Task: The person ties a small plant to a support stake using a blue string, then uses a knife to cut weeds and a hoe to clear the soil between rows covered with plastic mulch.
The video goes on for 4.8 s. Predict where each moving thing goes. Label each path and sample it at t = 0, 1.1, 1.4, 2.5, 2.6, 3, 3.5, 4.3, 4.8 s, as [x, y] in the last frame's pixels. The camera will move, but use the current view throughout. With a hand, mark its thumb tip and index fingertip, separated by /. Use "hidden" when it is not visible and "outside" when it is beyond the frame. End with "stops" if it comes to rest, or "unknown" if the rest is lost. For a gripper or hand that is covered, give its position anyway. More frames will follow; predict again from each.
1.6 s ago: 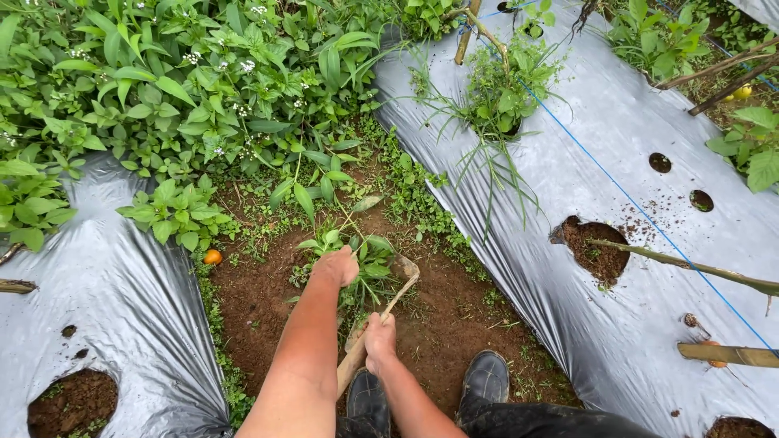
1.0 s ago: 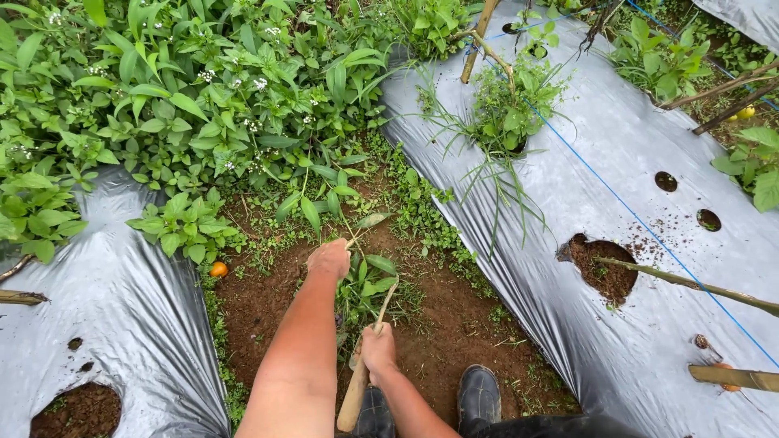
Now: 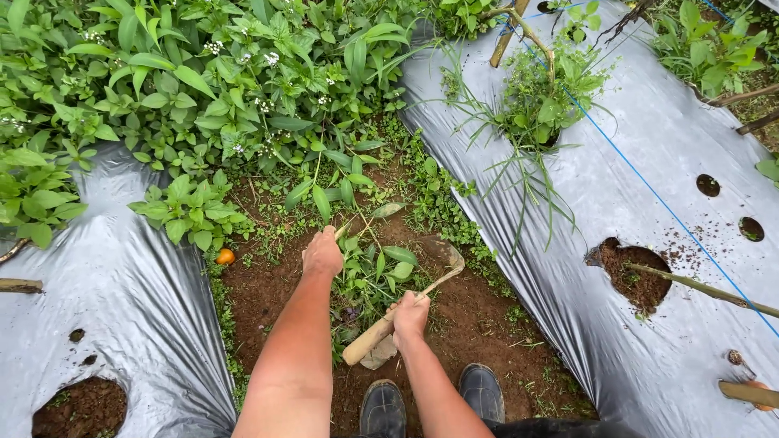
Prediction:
small hoe with wooden handle: [410, 303] [400, 322] [401, 326] [404, 333] [395, 338] [412, 327] [418, 316] [368, 343] [383, 341]
small knife with wooden handle: [340, 232] [316, 241] stops
pile of cut green weeds: [368, 280] [372, 290] [370, 292] [370, 292] [370, 292] [370, 292] [370, 292] [360, 297] [362, 295]
left hand: [335, 253]/[334, 240] [352, 256]/[351, 249] [356, 257]/[355, 251] [361, 270]/[360, 264] [364, 265]/[365, 260] [348, 263]/[350, 257] stops
right hand: [410, 293]/[410, 296] [394, 315]/[394, 317] [391, 321]/[394, 323] [403, 322]/[408, 324] [386, 331]/[392, 332] [415, 316]/[426, 317] [425, 304]/[431, 307] [357, 338]/[365, 339] [379, 334]/[382, 335]

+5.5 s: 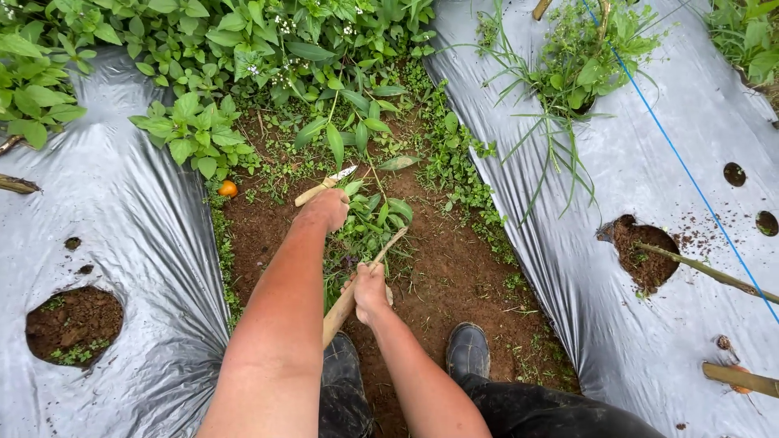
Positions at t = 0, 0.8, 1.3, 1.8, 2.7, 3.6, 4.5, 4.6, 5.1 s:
small hoe with wooden handle: [369, 269] [373, 269] [355, 293] [385, 269] [375, 299] [406, 289] [379, 270] [357, 281] [360, 299]
pile of cut green weeds: [364, 237] [352, 239] [344, 252] [348, 258] [340, 264] [328, 267] [293, 254] stops
flat tan stone: [374, 304] [374, 304] [374, 304] [374, 304] [374, 304] [374, 304] [329, 259] [330, 261] hidden
left hand: [348, 209]/[350, 208] [332, 208]/[339, 205] [319, 213]/[325, 212] [318, 212]/[325, 209] [320, 209]/[322, 204] [360, 247]/[363, 228] [324, 257]/[332, 232] [323, 258]/[332, 232] [320, 257]/[300, 219]
right hand: [362, 263]/[362, 266] [368, 259]/[366, 262] [344, 281]/[344, 286] [383, 258]/[379, 266] [371, 291]/[367, 300] [401, 286]/[399, 287] [379, 261]/[372, 263] [353, 271]/[348, 277] [363, 289]/[363, 290]

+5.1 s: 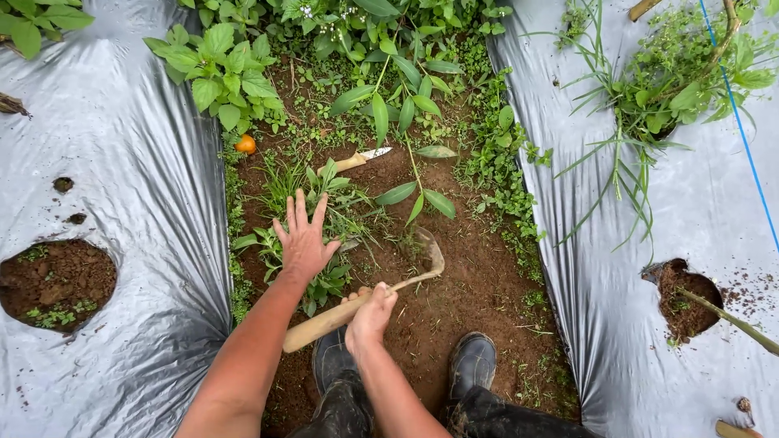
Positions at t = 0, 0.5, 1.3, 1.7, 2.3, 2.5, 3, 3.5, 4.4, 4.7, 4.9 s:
small hoe with wooden handle: [377, 293] [417, 262] [416, 231] [405, 252] [398, 275] [403, 271] [431, 247] [443, 240] [452, 235] stops
pile of cut green weeds: [310, 231] [309, 230] [356, 224] [348, 235] [370, 223] [380, 219] [379, 224] [371, 230] [381, 235] [389, 240] [389, 242]
left hand: [338, 240]/[325, 196] [338, 238]/[302, 190] [359, 251]/[377, 214] [353, 308]/[350, 241] [364, 265]/[383, 229] [384, 266]/[406, 227] [375, 266]/[395, 220] [322, 291]/[294, 265] [385, 245]/[356, 205] [405, 281]/[380, 213] [400, 286]/[384, 218]
right hand: [383, 284]/[381, 284] [426, 251]/[424, 251] [422, 218]/[413, 224] [404, 239]/[395, 248] [396, 262]/[388, 269] [400, 259]/[394, 269] [434, 240]/[422, 244] [441, 237]/[450, 228] [351, 213]/[359, 190] [387, 220]/[395, 199] [388, 230]/[399, 212]

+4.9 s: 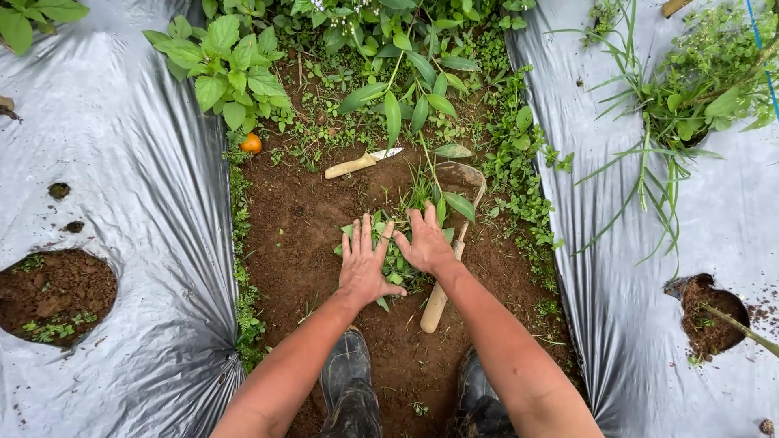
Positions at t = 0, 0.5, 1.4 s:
left hand: [405, 292]/[390, 221] [376, 269]/[397, 225] [368, 252]/[393, 225]
right hand: [393, 234]/[406, 215] [396, 285]/[395, 220] [430, 293]/[401, 225]

